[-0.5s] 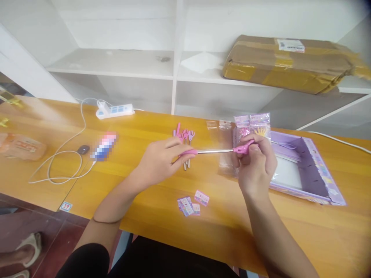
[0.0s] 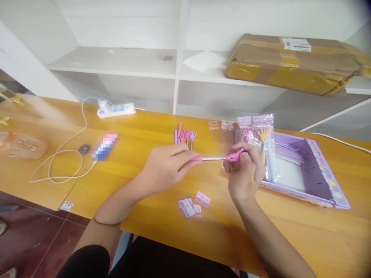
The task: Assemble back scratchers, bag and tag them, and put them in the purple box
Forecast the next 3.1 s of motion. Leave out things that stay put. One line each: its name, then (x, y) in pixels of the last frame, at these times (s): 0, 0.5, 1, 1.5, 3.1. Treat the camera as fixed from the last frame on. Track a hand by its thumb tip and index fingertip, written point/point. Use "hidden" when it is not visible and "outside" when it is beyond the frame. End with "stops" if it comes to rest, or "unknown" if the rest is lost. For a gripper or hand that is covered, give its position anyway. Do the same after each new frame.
pink telescopic back scratcher: (213, 158) (212, 159) (196, 187) (192, 199) (233, 202)
left hand: (199, 161)/(198, 158) (202, 162)/(201, 160) (184, 190)/(183, 188) (181, 197)/(176, 198) (134, 187)/(135, 191)
right hand: (240, 150)/(231, 150) (238, 151)/(228, 151) (211, 192)/(201, 187) (217, 206)/(204, 199) (327, 216)/(321, 221)

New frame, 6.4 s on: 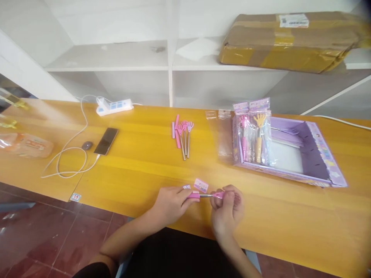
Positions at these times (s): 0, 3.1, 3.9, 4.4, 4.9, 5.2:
pink telescopic back scratcher: (205, 195) (226, 190) (185, 169) (183, 131) (185, 133) (190, 139)
clear plastic bag: (225, 135) (225, 135) (225, 135) (222, 128) (206, 130) (163, 152)
left hand: (194, 198)/(191, 195) (142, 186)/(145, 188) (171, 171)/(172, 176) (177, 143)/(181, 137) (183, 148)/(187, 149) (186, 156)/(191, 151)

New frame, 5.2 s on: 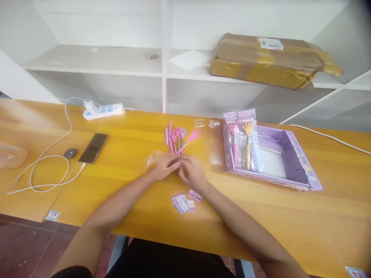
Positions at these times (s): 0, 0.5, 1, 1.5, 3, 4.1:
pink telescopic back scratcher: (184, 146) (191, 154) (210, 146) (197, 150) hidden (184, 157)
clear plastic bag: (158, 160) (171, 157) (161, 143) (152, 140) (147, 143) (149, 139)
left hand: (181, 163)/(185, 158) (183, 165)/(184, 171) (177, 157)/(174, 165) (170, 149)/(168, 157) (166, 147)/(166, 151) (170, 151)/(169, 150)
right hand: (179, 166)/(178, 165) (186, 155)/(183, 158) (215, 145)/(206, 151) (191, 157)/(190, 157) unknown

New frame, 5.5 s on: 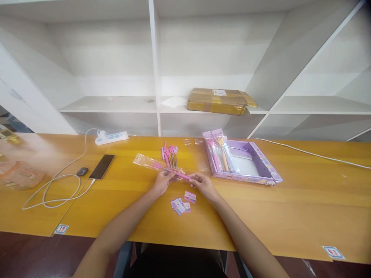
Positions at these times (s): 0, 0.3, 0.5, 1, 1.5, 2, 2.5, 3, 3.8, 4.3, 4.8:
pink telescopic back scratcher: (172, 171) (167, 169) (166, 168) (166, 166) (169, 171) (172, 171) (175, 173) (177, 171) (200, 194) (181, 201) (173, 199)
clear plastic bag: (161, 168) (163, 166) (163, 166) (165, 165) (167, 169) (170, 170) (174, 171) (177, 169) (200, 191) (182, 200) (173, 199)
left hand: (176, 172)/(176, 173) (183, 180)/(183, 181) (181, 177)/(181, 177) (179, 175)/(180, 176) (186, 186)/(187, 186) (186, 188)/(186, 187) (186, 191)/(186, 188) (187, 187)/(186, 190) (209, 218)/(205, 224) (185, 177)/(186, 179) (176, 165)/(175, 169)
right hand: (188, 180)/(188, 179) (181, 183)/(186, 178) (184, 182)/(185, 175) (188, 183)/(186, 185) (183, 182)/(185, 176) (186, 179)/(189, 183) (186, 179)/(189, 184) (185, 183)/(188, 186) (205, 211)/(205, 215) (180, 226)/(184, 226) (194, 200)/(196, 192)

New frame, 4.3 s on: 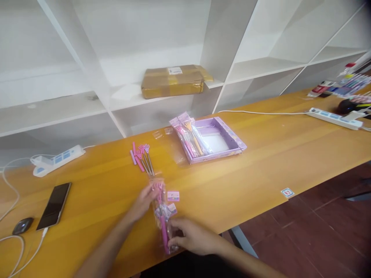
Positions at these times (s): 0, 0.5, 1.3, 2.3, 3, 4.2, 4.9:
pink telescopic back scratcher: (162, 216) (154, 216) (156, 220) (155, 213) (158, 214) (157, 209) (156, 209)
clear plastic bag: (162, 215) (154, 216) (157, 220) (155, 215) (158, 215) (157, 211) (156, 212)
pink paper tag: (173, 196) (173, 197) (157, 183) (157, 168) (154, 173) stops
left hand: (159, 188)/(163, 186) (147, 174)/(149, 177) (150, 177)/(147, 177) (150, 182)/(151, 170) (147, 182)/(151, 169) (154, 181)/(146, 163) (153, 178)/(154, 171)
right hand: (167, 247)/(172, 244) (177, 202)/(177, 192) (160, 185)/(160, 187) (160, 168)/(158, 167) (159, 172)/(152, 170) (157, 170)/(158, 158) (157, 174)/(154, 175)

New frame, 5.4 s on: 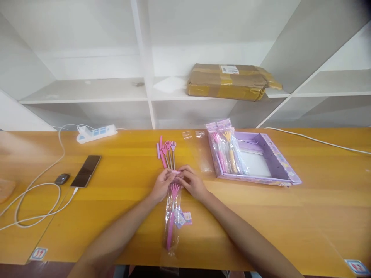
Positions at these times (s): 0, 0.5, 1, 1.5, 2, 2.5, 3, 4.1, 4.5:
pink telescopic back scratcher: (172, 213) (174, 214) (174, 215) (174, 213) (177, 207) (187, 204) (232, 149) (215, 148) (219, 152)
clear plastic bag: (172, 215) (174, 216) (174, 217) (175, 217) (177, 207) (187, 204) (232, 147) (215, 148) (219, 150)
pink paper tag: (176, 173) (175, 176) (177, 177) (177, 176) (167, 170) (178, 165) (233, 115) (209, 127) (210, 126)
left hand: (176, 173)/(177, 174) (175, 174)/(176, 175) (175, 174)/(177, 176) (175, 174)/(176, 175) (165, 168)/(169, 168) (165, 168)/(168, 167) (166, 169)/(170, 168) (171, 173)/(173, 176) (171, 177)/(173, 181)
right hand: (178, 178)/(179, 180) (174, 178)/(181, 177) (176, 179)/(178, 173) (178, 179)/(176, 172) (177, 190)/(180, 194) (184, 203)/(188, 205) (233, 149)/(237, 152) (217, 151)/(216, 148) (184, 164)/(182, 161)

